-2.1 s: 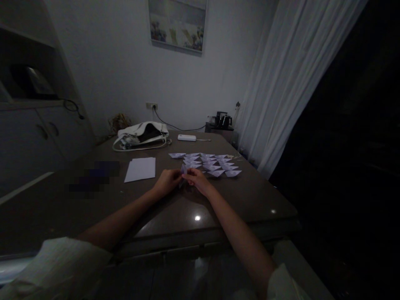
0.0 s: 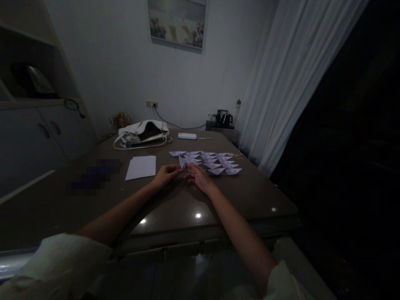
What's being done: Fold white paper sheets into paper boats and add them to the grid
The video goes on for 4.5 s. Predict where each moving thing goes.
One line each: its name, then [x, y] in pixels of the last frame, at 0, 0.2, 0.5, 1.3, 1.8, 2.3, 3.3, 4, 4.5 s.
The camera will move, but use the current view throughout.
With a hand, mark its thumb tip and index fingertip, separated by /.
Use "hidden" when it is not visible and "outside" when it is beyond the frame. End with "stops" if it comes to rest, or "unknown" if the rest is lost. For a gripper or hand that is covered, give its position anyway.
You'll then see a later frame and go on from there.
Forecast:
white paper boat: [183, 164] [184, 163] [183, 167] [186, 170] [187, 168] [179, 153] [175, 155] stops
left hand: [185, 170]/[183, 173] [182, 167]/[182, 169] [181, 171]/[184, 166] [186, 173]/[183, 172] [184, 176]/[186, 174] [170, 157]/[171, 156] stops
right hand: [190, 163]/[185, 166] [190, 162]/[186, 165] [190, 162]/[188, 167] [188, 167]/[190, 168] [191, 163]/[193, 164] [189, 164]/[189, 164] [172, 182]/[174, 184] stops

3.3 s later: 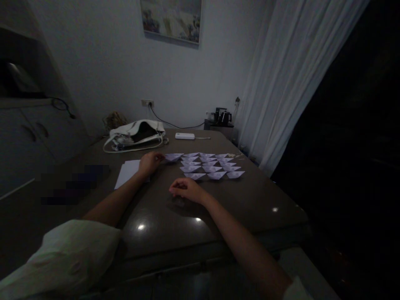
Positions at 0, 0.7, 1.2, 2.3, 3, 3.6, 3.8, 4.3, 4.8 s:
left hand: [163, 158]/[164, 159] [163, 160]/[166, 158] [165, 160]/[166, 159] [168, 161]/[170, 160] [167, 157]/[166, 159] [159, 153]/[159, 156] [158, 152]/[158, 155] [141, 155]/[140, 155] [138, 187]/[146, 168]
right hand: [168, 192]/[171, 192] [168, 191]/[171, 192] [168, 192]/[170, 192] [168, 192]/[170, 192] [201, 161]/[196, 159] [199, 160]/[196, 160] [199, 160]/[196, 159] [192, 159]/[188, 157] [158, 183]/[151, 183]

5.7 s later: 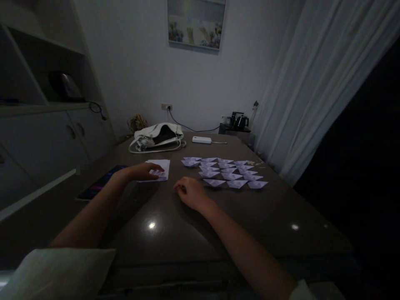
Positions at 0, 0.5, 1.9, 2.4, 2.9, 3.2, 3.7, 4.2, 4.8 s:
white paper sheet: [157, 170] [157, 170] [157, 170] [157, 171] [159, 199] [160, 201] [173, 189] [176, 188] [186, 172]
left hand: [157, 177]/[163, 172] [153, 170]/[164, 171] [166, 177]/[164, 174] [159, 169]/[164, 167] [180, 183]/[187, 179] [187, 194]/[196, 194] [185, 186]/[189, 172] [186, 182]/[187, 173] [184, 169]/[181, 160]
right hand: [180, 189]/[174, 190] [180, 191]/[173, 192] [180, 191]/[173, 193] [179, 192]/[173, 193] [189, 172]/[183, 176] [185, 178]/[183, 179] [183, 182]/[180, 177] [181, 178]/[182, 178] [194, 170]/[193, 164]

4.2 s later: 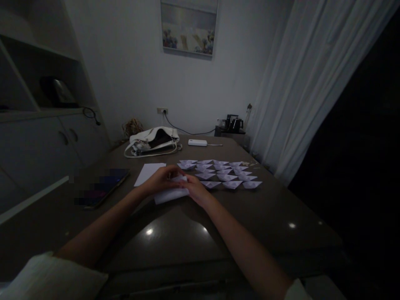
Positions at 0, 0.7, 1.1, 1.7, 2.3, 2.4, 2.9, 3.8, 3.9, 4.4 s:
white paper sheet: [172, 190] [180, 174] [180, 175] [179, 177] [179, 178] [180, 180] [178, 183] [180, 175] stops
left hand: [182, 184]/[183, 175] [179, 172]/[177, 163] [180, 172]/[178, 167] [180, 172]/[176, 169] [180, 172]/[177, 171] [181, 174]/[177, 174] [180, 176]/[175, 179] [179, 171]/[174, 174] stops
right hand: [177, 181]/[178, 181] [190, 173]/[189, 166] [189, 173]/[190, 166] [190, 174]/[189, 168] [191, 174]/[187, 169] [190, 175]/[185, 169] [186, 174]/[187, 168] [192, 167]/[190, 173] [193, 166]/[190, 173] [187, 171]/[186, 179]

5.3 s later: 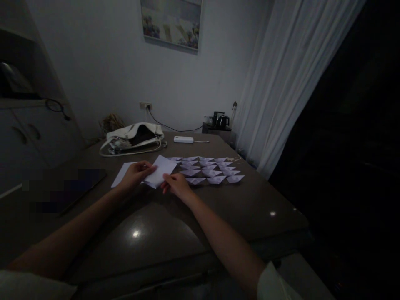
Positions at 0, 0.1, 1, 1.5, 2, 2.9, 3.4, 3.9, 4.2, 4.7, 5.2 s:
left hand: [159, 168]/[153, 171] [159, 169]/[153, 171] [158, 167]/[152, 169] [158, 166]/[152, 169] [164, 172]/[162, 173] [160, 170]/[158, 171] [157, 168]/[156, 168] [160, 174]/[160, 173] [159, 173]/[158, 174] [152, 170]/[151, 171] [142, 163]/[142, 163]
right hand: [163, 174]/[162, 187] [162, 175]/[162, 188] [156, 177]/[157, 192] [154, 184]/[156, 195] [177, 164]/[176, 173] [171, 170]/[170, 171] [170, 168]/[170, 169] [163, 173]/[163, 177] [163, 173]/[163, 178] [167, 172]/[168, 177] [175, 167]/[175, 171]

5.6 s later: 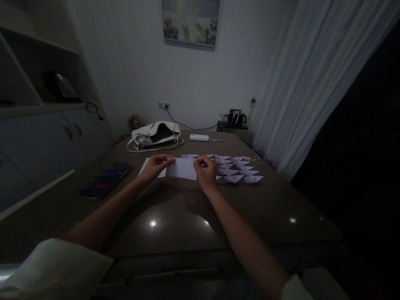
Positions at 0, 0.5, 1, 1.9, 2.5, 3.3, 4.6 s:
left hand: [175, 159]/[177, 159] [185, 168]/[185, 167] [174, 160]/[174, 160] [163, 150]/[167, 159] [178, 167]/[176, 165] [182, 169]/[181, 170] [183, 169]/[181, 166]
right hand: [196, 161]/[195, 163] [189, 167]/[188, 166] [196, 163]/[195, 163] [193, 161]/[192, 161] [191, 164]/[195, 168] [187, 167]/[189, 168] [185, 168]/[187, 168]

